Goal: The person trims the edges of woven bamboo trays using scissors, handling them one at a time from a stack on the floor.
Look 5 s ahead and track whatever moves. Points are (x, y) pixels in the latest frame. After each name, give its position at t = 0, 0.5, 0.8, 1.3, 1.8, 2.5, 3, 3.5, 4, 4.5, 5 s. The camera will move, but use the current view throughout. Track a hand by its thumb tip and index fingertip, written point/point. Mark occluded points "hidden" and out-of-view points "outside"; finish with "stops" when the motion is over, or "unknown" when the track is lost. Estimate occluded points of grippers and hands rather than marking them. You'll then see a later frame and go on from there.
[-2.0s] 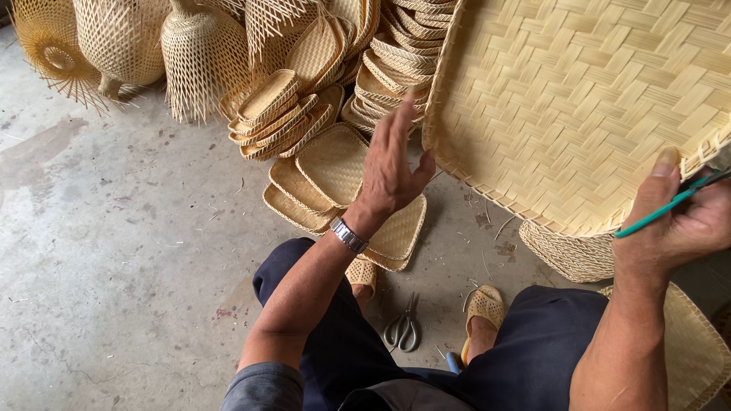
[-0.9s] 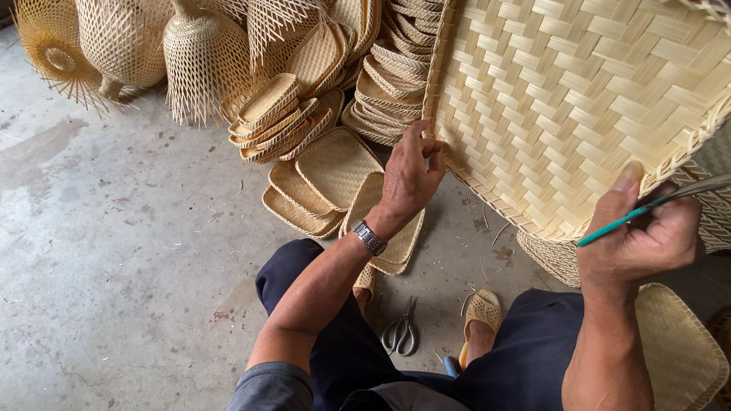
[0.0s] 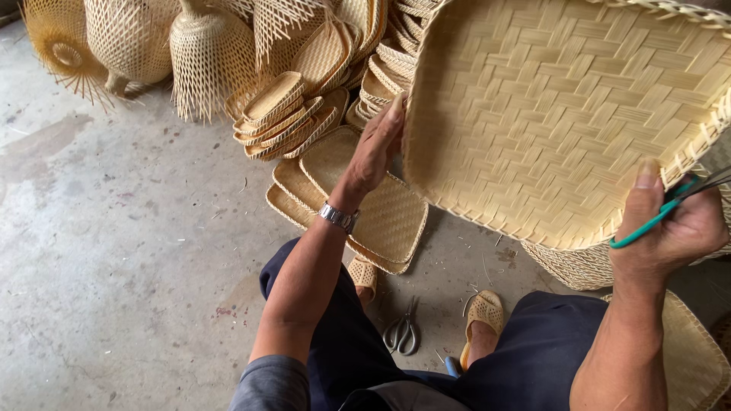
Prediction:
green-handled scissors: (674, 202) (484, 218) (466, 213) (463, 212) (459, 213) (640, 170) (623, 175) (621, 176) (610, 177) outside outside
square woven bamboo tray: (560, 118) (510, 87) (527, 89) (532, 98) (537, 106) (480, 92) (497, 112) (497, 113) (514, 120) (671, 132) outside
left hand: (391, 117)/(413, 110) (392, 109)/(405, 131) (407, 121)/(421, 117) (416, 125)/(428, 121) (417, 125)/(428, 117) (363, 108)/(391, 112) (387, 117)/(410, 121) (391, 116)/(410, 120) (403, 126)/(417, 134) (406, 130)/(419, 118) (434, 169)/(434, 176)
right hand: (647, 180)/(648, 207) (468, 248)/(503, 218) (449, 232)/(487, 217) (451, 233)/(490, 220) (448, 235)/(483, 221) (628, 168)/(616, 199) (587, 174)/(587, 182) (591, 172)/(592, 183) (599, 179)/(611, 197) (726, 254)/(720, 263) outside

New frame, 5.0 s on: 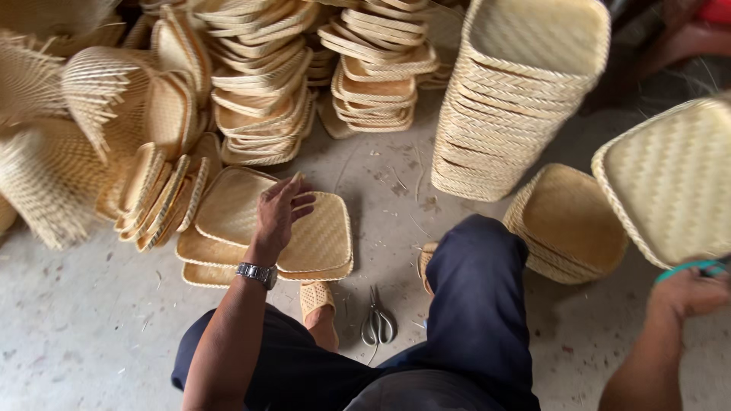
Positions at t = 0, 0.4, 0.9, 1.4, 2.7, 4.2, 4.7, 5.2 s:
green-handled scissors: (702, 268) (654, 272) (643, 264) (624, 291) (412, 133) (443, 129) (476, 112) (471, 106)
square woven bamboo tray: (683, 183) (602, 218) (593, 217) (580, 214) stops
square woven bamboo tray: (311, 233) (311, 233) (311, 230) (314, 232) (337, 181) (358, 125) (376, 99) (361, 82)
left hand: (295, 179)/(304, 183) (309, 223)/(306, 224) (312, 249)/(301, 246) (335, 286)/(331, 263) (341, 234)/(342, 226) (187, 185)/(199, 162) (259, 177)/(285, 158) (272, 177)/(268, 151)
right hand: (699, 259)/(699, 252) (648, 262)/(645, 271) (632, 253)/(647, 259) (602, 275)/(616, 297) (392, 144)/(418, 151) (424, 130)/(430, 131) (450, 116)/(456, 122) (441, 111)/(448, 117)

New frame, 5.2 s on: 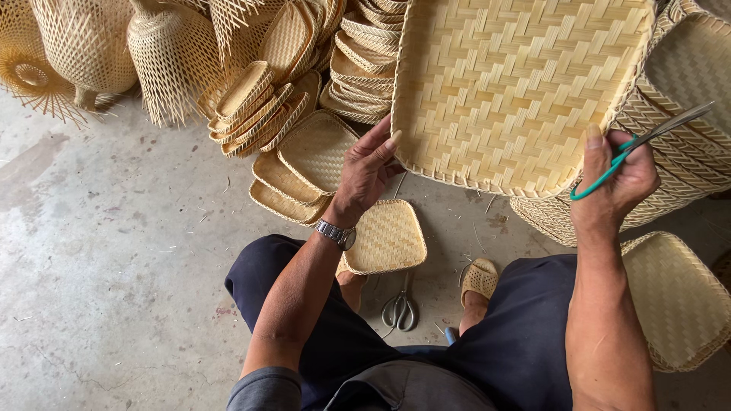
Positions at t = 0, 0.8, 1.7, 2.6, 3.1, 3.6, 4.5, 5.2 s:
green-handled scissors: (632, 146) (617, 154) outside outside (725, 373) outside (576, 112) (593, 107)
square woven bamboo tray: (516, 80) (501, 83) (715, 140) (692, 310) (677, 308) (676, 291) stops
square woven bamboo tray: (383, 236) (383, 236) (383, 236) (390, 237) (387, 236) (413, 174) (470, 81) (479, 64)
left hand: (393, 141)/(396, 114) (390, 140)/(394, 114) (406, 159)/(410, 154) (393, 236)/(373, 236) (380, 238)/(362, 243) (379, 191)/(376, 201) (364, 129)/(376, 120) (352, 119)/(365, 101)
right hand: (594, 140)/(595, 148) (588, 143)/(590, 155) outside outside/(730, 377) (715, 365)/(725, 380) outside (542, 116)/(548, 134) (553, 108)/(555, 124)

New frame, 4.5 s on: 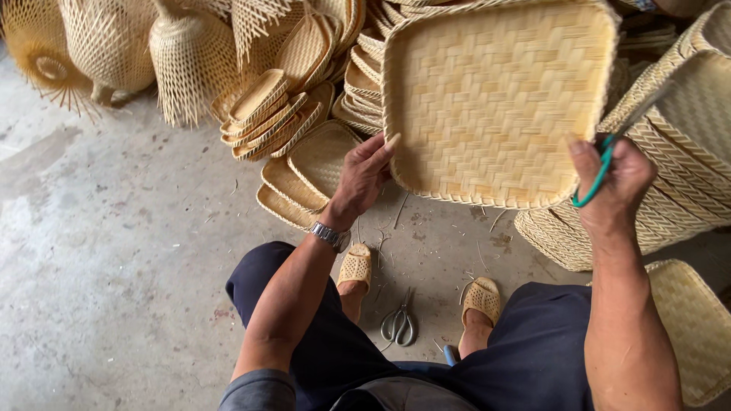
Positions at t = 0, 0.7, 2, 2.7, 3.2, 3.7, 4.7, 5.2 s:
green-handled scissors: (610, 144) (630, 141) (629, 137) (626, 143) (625, 142) (611, 145) outside outside
square woven bamboo tray: (498, 103) (503, 90) (501, 122) (453, 86) (447, 82) (467, 120) outside (698, 337)
left hand: (390, 143)/(403, 135) (379, 133)/(393, 116) (457, 195)/(461, 168) (356, 124)/(379, 112) (348, 124)/(374, 110) (455, 198)/(463, 172) (427, 186)/(434, 155) (418, 214)/(424, 192)
right hand: (575, 144)/(579, 162) (588, 138)/(587, 154) (618, 142)/(600, 161) (595, 134)/(592, 148) (592, 136)/(590, 147) (588, 137)/(579, 160) outside (725, 409)/outside

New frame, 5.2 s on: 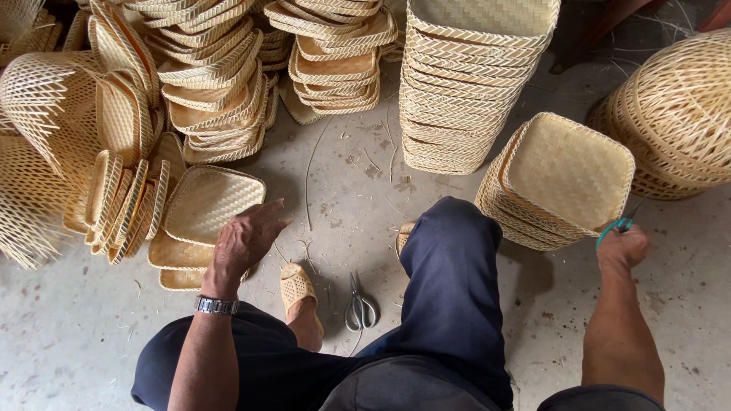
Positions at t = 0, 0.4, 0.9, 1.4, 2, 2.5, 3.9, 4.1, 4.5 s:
green-handled scissors: (621, 223) (613, 223) (537, 191) (493, 175) (493, 180) (620, 221) (376, 176) (340, 211) (324, 216)
square woven bamboo tray: (568, 174) (563, 176) (562, 171) (562, 171) (562, 171) (565, 177) hidden (498, 186) (498, 186)
square woven bamboo tray: (212, 204) (212, 204) (212, 204) (212, 204) (212, 204) (212, 204) (212, 204) (215, 199) (238, 223)
left hand: (285, 224)/(279, 201) (291, 230)/(286, 208) (294, 232)/(289, 211) (288, 235)/(280, 214) (285, 242)/(274, 223) (285, 244)/(272, 226) (259, 234)/(239, 221) (254, 236)/(244, 218) (272, 256)/(268, 254)
right hand: (614, 215)/(617, 217) (602, 222)/(607, 225) (531, 192)/(543, 197) (492, 186)/(502, 180) (491, 186)/(503, 185) (597, 217)/(609, 227) (374, 199)/(380, 173) (341, 233)/(352, 204) (327, 239)/(335, 208)

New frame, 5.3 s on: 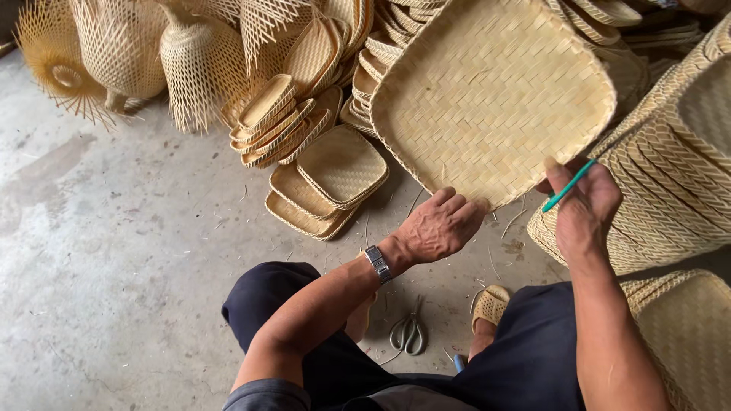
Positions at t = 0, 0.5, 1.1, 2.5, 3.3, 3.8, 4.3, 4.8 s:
green-handled scissors: (588, 167) (630, 166) (636, 163) (643, 179) (659, 187) (496, 202) (483, 209) (572, 199)
square woven bamboo tray: (493, 97) (529, 120) (524, 131) (556, 145) (542, 118) (475, 81) (482, 95) (471, 88)
left hand: (466, 226)/(483, 202) (319, 111)/(300, 79) (327, 116)/(347, 105) (330, 118)/(309, 101) (417, 178)/(438, 179) (399, 159)/(414, 149) (398, 158)/(409, 144) (389, 155)/(407, 146)
right hand: (552, 169)/(560, 174) (605, 165)/(613, 177) (602, 165)/(607, 182) (628, 177)/(638, 189) (628, 182)/(629, 186) (480, 226)/(520, 208) (477, 224)/(507, 225) (529, 201)/(557, 193)

